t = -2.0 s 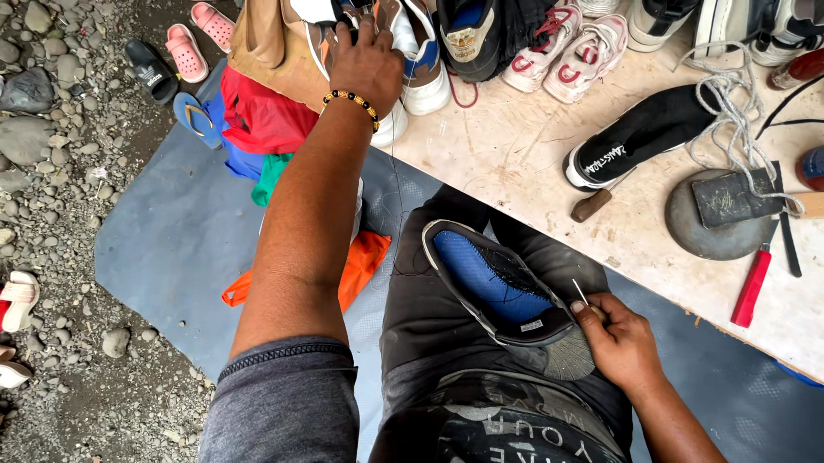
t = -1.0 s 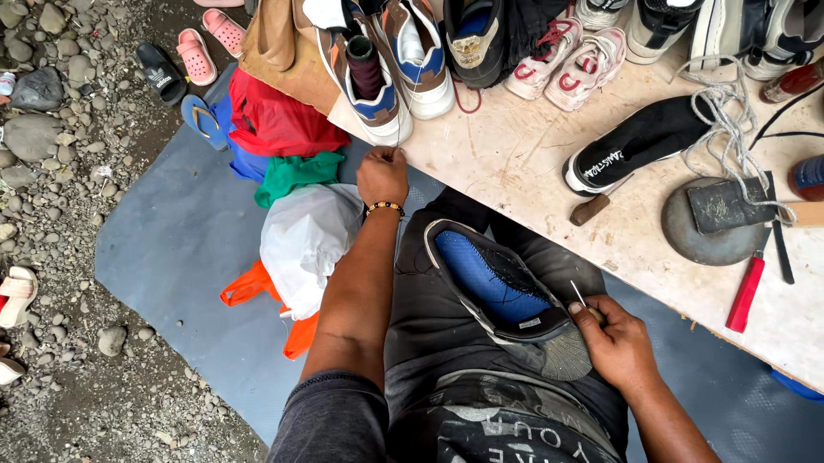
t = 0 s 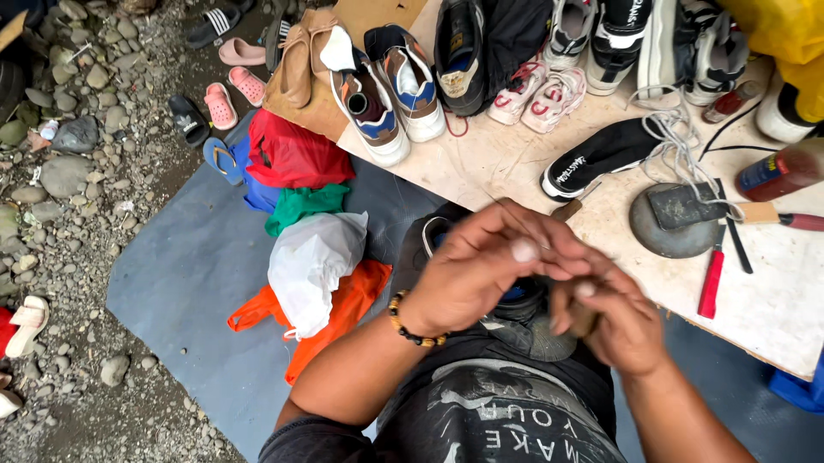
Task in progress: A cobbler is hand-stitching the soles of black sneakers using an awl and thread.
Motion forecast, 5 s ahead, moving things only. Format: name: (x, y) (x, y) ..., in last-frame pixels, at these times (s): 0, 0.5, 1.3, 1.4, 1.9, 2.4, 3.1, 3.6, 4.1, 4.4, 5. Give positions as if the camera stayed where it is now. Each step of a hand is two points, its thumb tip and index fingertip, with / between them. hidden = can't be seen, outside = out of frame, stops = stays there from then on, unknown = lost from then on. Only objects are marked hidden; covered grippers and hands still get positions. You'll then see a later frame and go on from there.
black sneaker with white stripes and blue insole: (515, 309) (515, 309) (515, 309) (515, 309) (515, 309) (507, 292) (487, 286) stops
wooden-handled stitching awl: (579, 313) (683, 395) (636, 320) (664, 321) (614, 329) (612, 340) (593, 356) (591, 360) (598, 357) (598, 356) (593, 351)
thin dark thread: hidden hidden hidden (545, 283) hidden hidden (613, 332) stops
left hand: (526, 248)/(529, 243) (236, 158)/(228, 168) (517, 272)/(531, 234) (453, 219)/(463, 190) (577, 332)/(602, 292) (519, 275)/(500, 287) (539, 339)/(543, 322) (539, 341)/(543, 325) (536, 335)/(538, 315) (534, 338)/(536, 319) (542, 347)/(546, 329)
right hand: (581, 292)/(561, 256) (675, 367)/(655, 371) (591, 319)/(590, 309) (621, 312)/(619, 305) (574, 319)/(571, 314) (586, 339)/(585, 326) (585, 360)/(571, 358) (585, 364)/(570, 344) (582, 360)/(569, 335) (582, 364)/(569, 335) (573, 359)/(565, 334)

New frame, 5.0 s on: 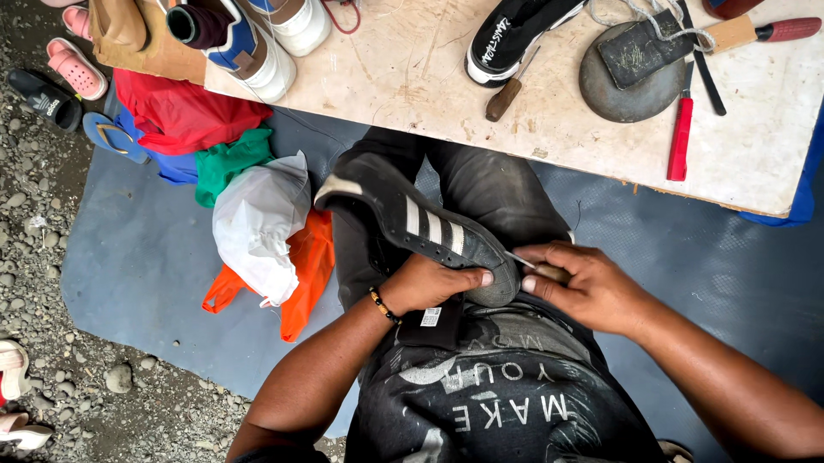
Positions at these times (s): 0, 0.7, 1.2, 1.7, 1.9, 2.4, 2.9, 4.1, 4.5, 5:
black sneaker with white stripes and blue insole: (425, 225) (432, 217) (429, 215) (433, 221) (434, 221) (434, 220) (433, 218) (469, 222) (455, 214) (449, 213)
wooden-handled stitching awl: (545, 270) (542, 270) (533, 268) (516, 268) (516, 267) (514, 270) hidden (534, 246) (518, 260) (516, 259)
thin dark thread: (578, 213) (578, 213) (578, 213) (578, 213) (578, 213) (578, 213) (578, 213) (479, 213) (581, 211) (581, 208)
left hand: (492, 276)/(494, 253) (486, 272)/(492, 250) (484, 269)/(490, 248) (488, 278)/(489, 253) (488, 278)/(487, 254) (484, 277)/(484, 251) (481, 278)/(482, 252) (396, 178)/(419, 183) (459, 240)/(472, 244) (467, 252)/(476, 253)
right hand: (524, 285)/(513, 257) (533, 274)/(510, 252) (534, 275)/(509, 256) (526, 279)/(518, 274) (523, 276)/(514, 277) (516, 278)/(517, 277) (516, 280)/(515, 271) (511, 224)/(507, 223) (518, 261)/(513, 252) (518, 261)/(518, 259)

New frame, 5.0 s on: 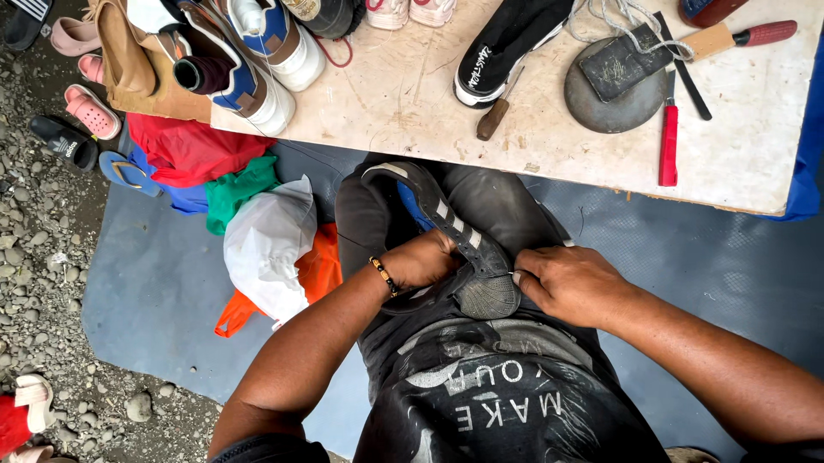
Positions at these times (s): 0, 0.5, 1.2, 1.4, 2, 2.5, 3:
wooden-handled stitching awl: (518, 274) (535, 273) (567, 270) (575, 269) (566, 264) (568, 264) (584, 253)
thin dark thread: (581, 220) (586, 220) (628, 257) (584, 187) stops
left hand: (470, 270)/(479, 270) (465, 282)/(478, 278) (462, 278)/(471, 278) (497, 285)/(486, 305) (509, 287)/(514, 271) stops
right hand: (520, 277)/(520, 274) (516, 279)/(549, 274) outside (579, 282)/(563, 277) (553, 267)/(544, 252) (544, 266)/(542, 243) (563, 250)/(561, 229)

